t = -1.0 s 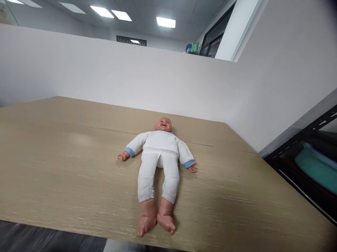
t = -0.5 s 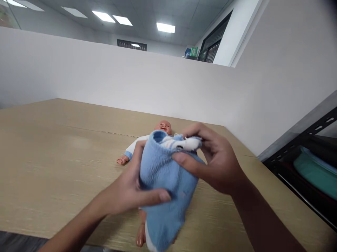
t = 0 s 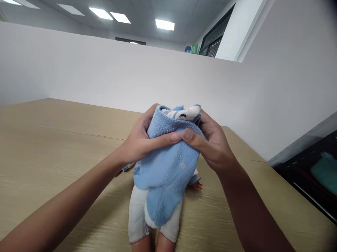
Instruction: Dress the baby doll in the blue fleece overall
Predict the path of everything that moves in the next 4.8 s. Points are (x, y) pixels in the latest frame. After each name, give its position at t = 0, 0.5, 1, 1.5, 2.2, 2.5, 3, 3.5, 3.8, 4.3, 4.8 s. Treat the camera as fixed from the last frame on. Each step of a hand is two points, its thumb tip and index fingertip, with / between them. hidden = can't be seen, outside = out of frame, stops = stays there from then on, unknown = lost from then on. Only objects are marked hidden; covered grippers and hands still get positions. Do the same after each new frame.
blue fleece overall: (167, 155) (153, 138) (169, 143) (146, 169) (167, 184) (152, 183) (140, 168) (154, 189) (156, 179) (153, 157) (168, 178)
left hand: (179, 135)/(170, 119) (149, 105)/(157, 113) (158, 118)/(155, 104) (165, 122)/(163, 123) (176, 154)/(170, 139) (143, 99)/(143, 107) (143, 105)/(146, 121) (155, 129)/(163, 124) (165, 137)/(161, 138) (156, 108)/(145, 113) (161, 147)/(156, 143)
right hand: (179, 131)/(177, 119) (180, 138)/(182, 132) (190, 120)/(195, 121) (180, 144)/(175, 121) (177, 124)/(178, 126) (168, 164)/(162, 145) (186, 129)/(184, 130) (183, 120)/(187, 126) (179, 118)/(183, 126) (192, 134)/(184, 128) (192, 142)/(193, 135)

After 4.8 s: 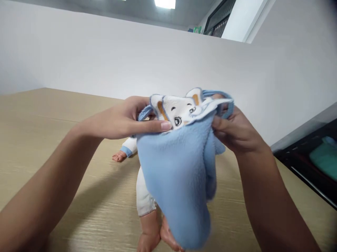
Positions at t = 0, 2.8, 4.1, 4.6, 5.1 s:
blue fleece overall: (180, 157) (187, 174) (168, 180) (164, 202) (162, 203)
left hand: (172, 126)/(165, 124) (169, 173)/(162, 175) (154, 177)/(154, 160) (146, 210)/(147, 185) (148, 213)/(148, 201)
right hand: (206, 120)/(205, 114) (203, 194)/(172, 168) (169, 179)/(169, 180) (164, 204)/(160, 200) (167, 212)/(158, 197)

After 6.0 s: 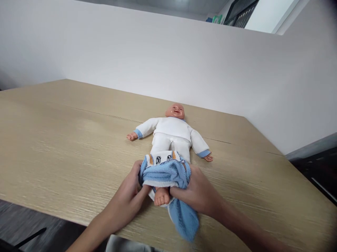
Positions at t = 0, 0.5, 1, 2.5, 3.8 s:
blue fleece overall: (168, 176) (167, 175) (167, 176) (183, 177) (189, 179)
left hand: (152, 177)/(154, 166) (149, 177)/(152, 160) (149, 180)/(150, 160) (175, 158)/(171, 143) (179, 190)/(185, 184)
right hand: (173, 187)/(169, 182) (169, 185)/(165, 175) (169, 186)/(164, 177) (195, 163)/(186, 155) (206, 159)/(197, 162)

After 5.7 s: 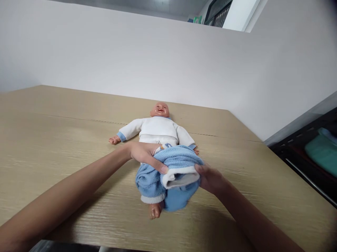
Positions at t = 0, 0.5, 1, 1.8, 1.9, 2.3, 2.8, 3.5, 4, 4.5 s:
blue fleece overall: (171, 174) (171, 177) (171, 199) (174, 191) (173, 188) (169, 180) (164, 178) (157, 175) (159, 171) (159, 171)
left hand: (169, 178)/(174, 172) (175, 169)/(176, 167) (173, 191)/(167, 183) (164, 197)/(171, 176) (163, 194)/(170, 172) (161, 188)/(166, 171) (157, 193)/(162, 169) (141, 169)/(141, 163) (145, 162)/(148, 155) (149, 154)/(153, 154)
right hand: (193, 166)/(172, 159) (180, 162)/(175, 157) (179, 206)/(186, 187) unknown

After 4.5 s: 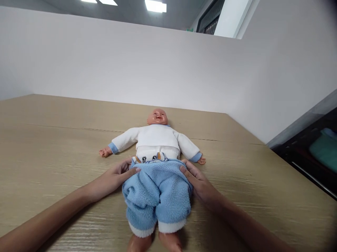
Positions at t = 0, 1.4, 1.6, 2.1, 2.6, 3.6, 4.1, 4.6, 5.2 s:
blue fleece overall: (158, 185) (153, 165) (154, 164) (153, 167) (153, 168) (154, 162) (154, 163) (152, 163) (153, 166)
left hand: (146, 167)/(151, 165) (149, 137)/(146, 142) (150, 137)/(148, 142) (143, 138)/(148, 142) (138, 142)/(141, 145) (132, 148)/(136, 150) (134, 146)/(135, 146) (134, 142)/(132, 145) (141, 134)/(139, 137)
right hand: (180, 166)/(175, 168) (171, 141)/(170, 141) (171, 139)/(169, 139) (175, 140)/(171, 142) (174, 142)/(170, 144) (177, 146)/(171, 149) (176, 146)/(173, 150) (177, 145)/(172, 147) (175, 136)/(176, 139)

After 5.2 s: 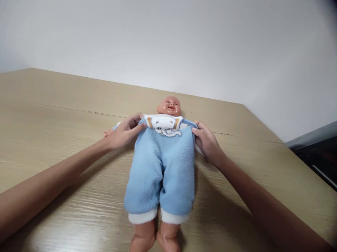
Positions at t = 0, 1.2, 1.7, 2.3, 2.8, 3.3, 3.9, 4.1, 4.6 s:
left hand: (151, 125)/(149, 128) (146, 135)/(146, 138) (147, 130)/(150, 130) (141, 129)/(141, 133) (139, 125)/(136, 132) (138, 125)/(137, 125) (138, 129)/(136, 129) (139, 133)/(138, 132) (128, 128)/(127, 126)
right hand: (190, 129)/(190, 132) (186, 150)/(191, 154) (188, 140)/(185, 140) (189, 140)/(188, 139) (188, 135)/(188, 136) (152, 109)/(154, 109) (134, 117)/(130, 113) (145, 113)/(137, 107) (146, 117)/(137, 113)

